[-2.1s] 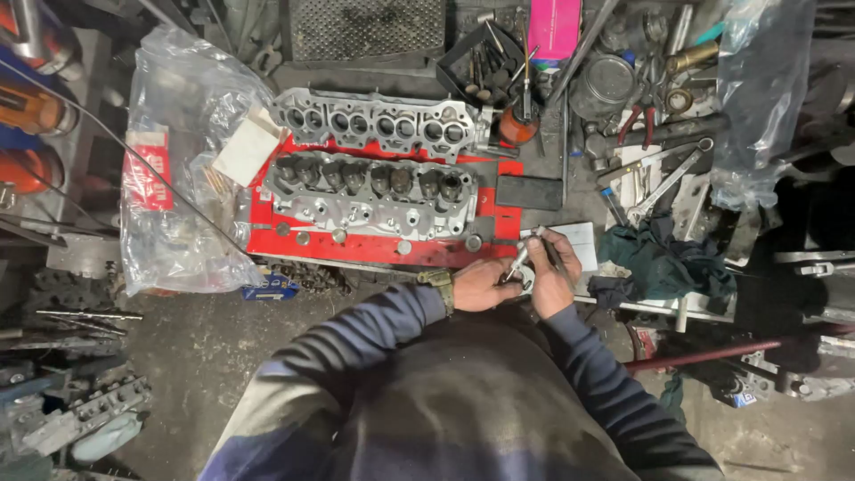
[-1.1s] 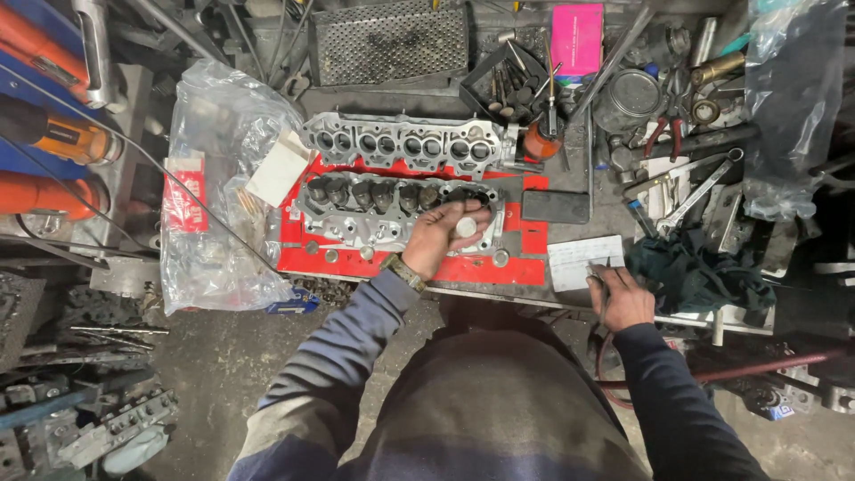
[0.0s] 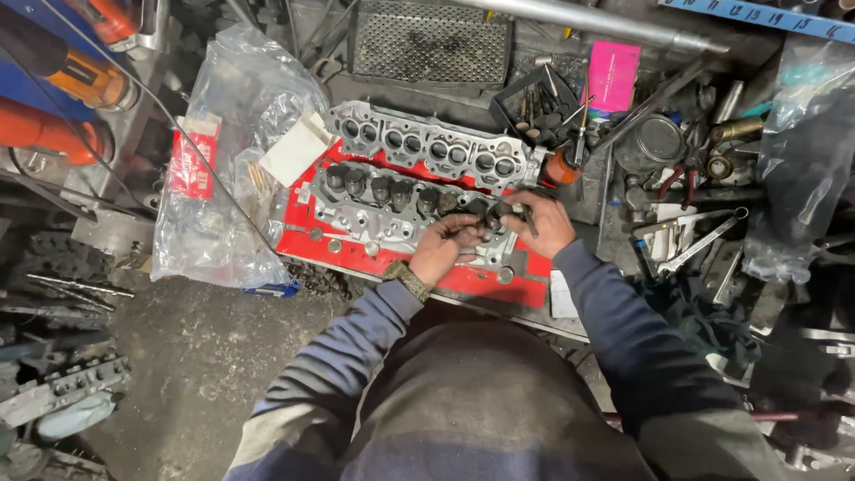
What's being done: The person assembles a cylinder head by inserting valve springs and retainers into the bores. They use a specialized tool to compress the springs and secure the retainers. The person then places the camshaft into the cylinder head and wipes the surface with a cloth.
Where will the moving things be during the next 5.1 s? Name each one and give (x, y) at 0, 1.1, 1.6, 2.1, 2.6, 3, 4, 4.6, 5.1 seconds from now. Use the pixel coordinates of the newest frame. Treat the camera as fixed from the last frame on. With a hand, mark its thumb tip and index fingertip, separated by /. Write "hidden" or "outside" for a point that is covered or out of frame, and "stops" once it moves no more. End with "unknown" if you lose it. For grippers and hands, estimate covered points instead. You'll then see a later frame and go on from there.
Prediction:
thin dark metal hand tool: (529, 222) (518, 237) (531, 238) (534, 246) (516, 251) (518, 246) (513, 211) hidden hidden
round metal valve shim: (478, 231) (491, 214) (489, 224) hidden hidden hidden hidden hidden hidden
steel tappet bucket: (500, 211) (492, 214) (490, 220) (491, 224) (480, 226) (481, 228) (494, 182) (511, 158) (504, 154)
left hand: (475, 232)/(476, 220) (481, 216)/(481, 197) (483, 233)/(485, 207) (483, 242)/(483, 218) (474, 224)/(473, 216) (478, 233)/(478, 219) (479, 193)/(499, 220) (449, 215)/(448, 208) (479, 215)/(474, 188)
right hand: (504, 223)/(507, 203) (483, 229)/(489, 200) (496, 228)/(500, 219) (496, 230)/(498, 221) (479, 243)/(489, 228) (487, 233)/(496, 228) (507, 187)/(519, 187) (512, 157)/(521, 159) (495, 160)/(545, 126)

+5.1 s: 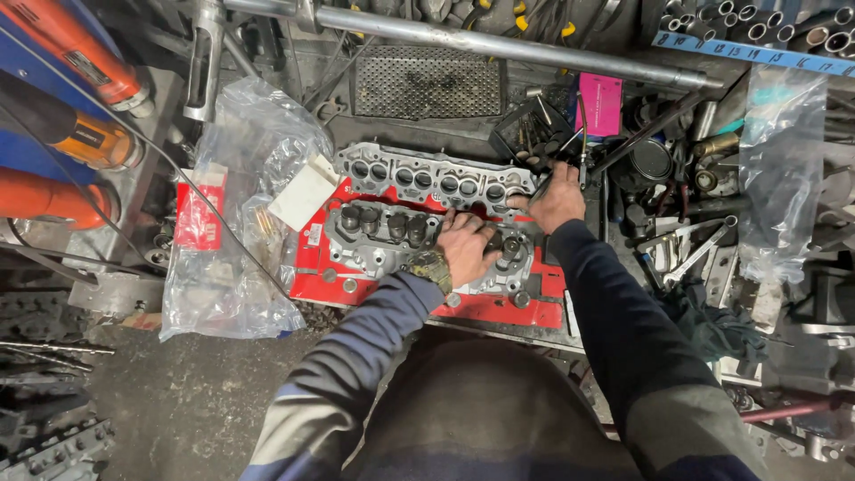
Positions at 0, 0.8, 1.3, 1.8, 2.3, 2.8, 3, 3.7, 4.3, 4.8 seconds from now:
steel tappet bucket: (492, 240) (498, 240) (492, 245) (484, 235) (483, 240) (483, 237) (481, 234) (508, 196) stops
left hand: (498, 255)/(491, 229) (491, 246)/(496, 221) (476, 243)/(481, 226) (477, 242)/(473, 220) (475, 239)/(476, 224) (472, 220)/(478, 240) (468, 216)/(476, 241) (460, 226)/(456, 217) (467, 238)/(462, 217) (473, 246)/(470, 224)
right hand: (509, 203)/(554, 168) (484, 264)/(503, 241) (492, 257)/(492, 230) (490, 244)/(495, 223) (481, 246)/(489, 232) (478, 253)/(490, 227) (489, 239)/(495, 235) (504, 201)/(525, 197) (503, 197)/(526, 195) (503, 206)/(521, 199)

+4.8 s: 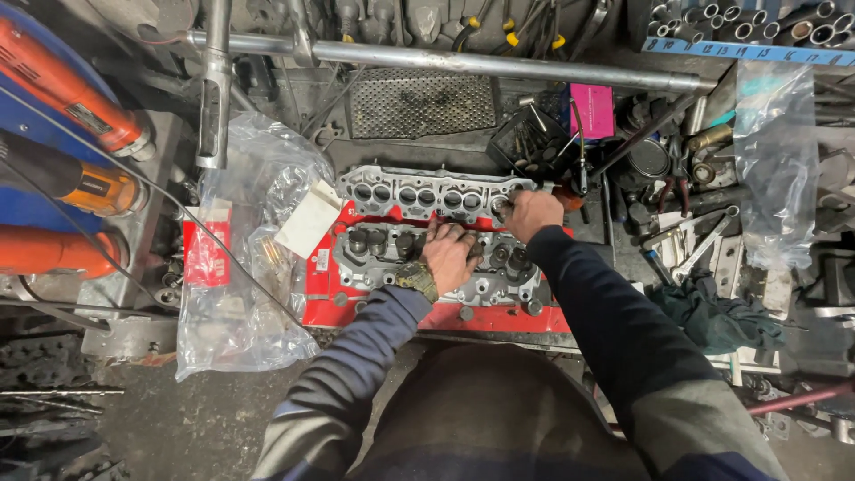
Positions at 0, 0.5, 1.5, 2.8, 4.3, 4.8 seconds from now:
thin dark metal hand tool: hidden hidden (498, 285) hidden hidden (533, 260)
steel tappet bucket: (505, 206) (499, 219) (479, 260) (477, 208) (518, 182) (518, 245)
left hand: (479, 259)/(473, 237) (472, 252)/(469, 234) (465, 270)/(471, 231) (374, 211)/(412, 211) (437, 186)/(444, 177) (478, 190)/(476, 186)
right hand: (504, 217)/(521, 209) (500, 203)/(515, 167) (468, 278)/(478, 246) (469, 221)/(482, 199) (496, 192)/(510, 172) (503, 253)/(515, 230)

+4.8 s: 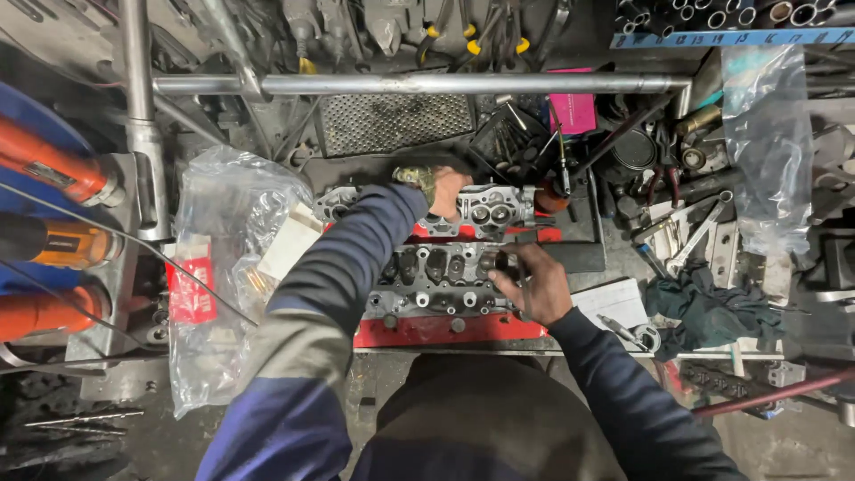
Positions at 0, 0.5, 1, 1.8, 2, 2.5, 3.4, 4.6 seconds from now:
thin dark metal hand tool: (521, 278) (516, 296) (522, 292) (530, 284) (534, 283) (534, 289) (556, 282) hidden
steel tappet bucket: (505, 263) (497, 273) (498, 271) (506, 268) (517, 265) (513, 264) (534, 265) (503, 199)
left hand: (467, 201)/(464, 197) (467, 184)/(470, 191) (459, 215)/(469, 189) (461, 223)/(472, 199) (454, 216)/(461, 202) (466, 191)/(467, 183) (500, 212)/(471, 190) (472, 157)/(501, 174)
right hand: (490, 273)/(500, 248) (482, 286)/(491, 260) (490, 285)/(500, 259) (495, 280)/(509, 258) (502, 278)/(517, 254) (498, 279)/(509, 256) (518, 278)/(533, 255) (492, 217)/(506, 183)

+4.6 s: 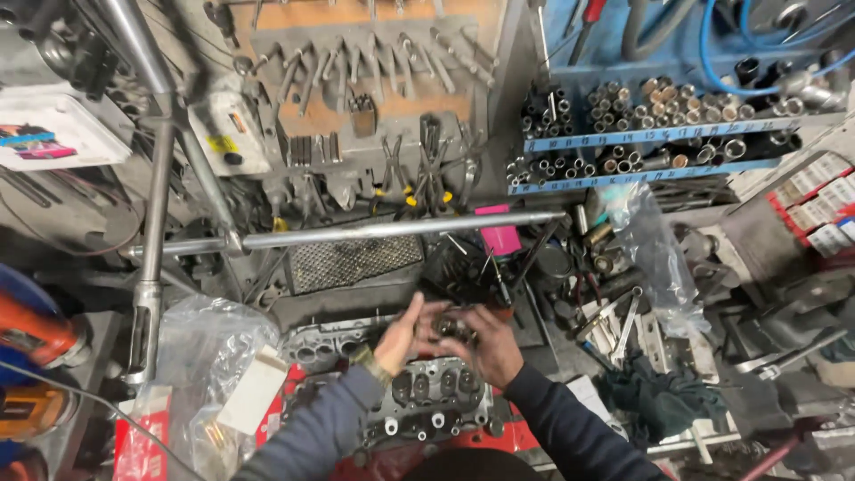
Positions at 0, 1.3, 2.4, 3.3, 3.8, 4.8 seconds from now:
orange oil can with long spout: (500, 313) (500, 313) (500, 313) (500, 313) (500, 313) (626, 436)
thin dark metal hand tool: hidden (451, 400) (483, 402) (545, 381) (574, 371) (605, 404)
steel tappet bucket: (448, 327) (419, 362) hidden (423, 426) (443, 412) (408, 407)
left hand: (418, 294)/(445, 305) (407, 428)/(414, 413) (399, 412)/(400, 391) (414, 389)/(437, 389) (437, 395)/(434, 356) (390, 389)/(406, 361)
right hand: (441, 344)/(448, 314) (415, 370)/(410, 369) (436, 382)/(432, 376) (563, 346)/(568, 351) (556, 338)/(568, 327) (641, 440)/(597, 367)

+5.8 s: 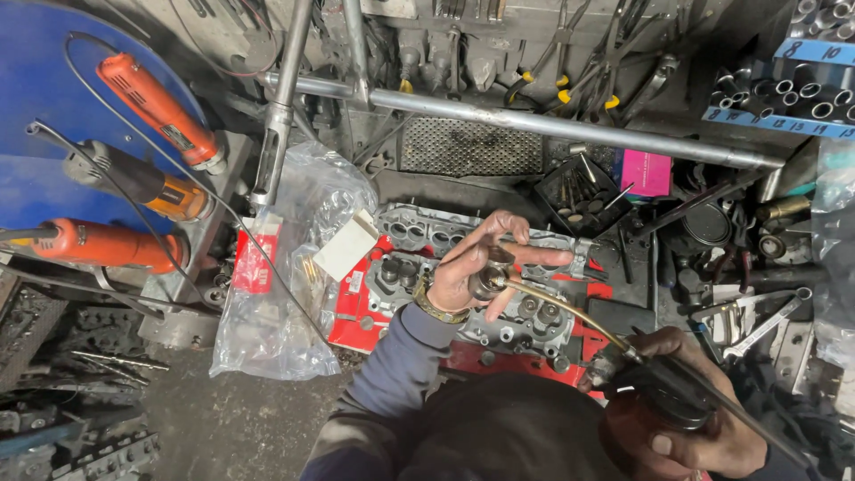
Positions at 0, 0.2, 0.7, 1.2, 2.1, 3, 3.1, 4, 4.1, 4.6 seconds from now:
orange oil can with long spout: (655, 414) (656, 413) (754, 350) (702, 330) (713, 338) (678, 328) stops
thin dark metal hand tool: (748, 418) (749, 414) outside (767, 353) hidden (576, 329) (567, 329) hidden hidden hidden
steel tappet bucket: (489, 281) (490, 280) (484, 252) (521, 275) (526, 266) (531, 323) (517, 322) (503, 246) (500, 248) (493, 248)
left hand: (475, 252)/(519, 243) (474, 254)/(522, 243) (473, 225)/(494, 252) (526, 268)/(551, 247) (524, 245)/(531, 240) (537, 330)/(554, 282) (517, 331)/(545, 282) (390, 282)/(402, 277) stops
right hand: (662, 440)/(635, 362) (669, 434)/(645, 354) (791, 355)/(810, 297) (706, 317)/(753, 296) (697, 333)/(759, 328) (541, 315)/(507, 353) (534, 315)/(500, 355) (497, 256)/(510, 250) (493, 265)/(504, 258) (489, 255)/(503, 257)

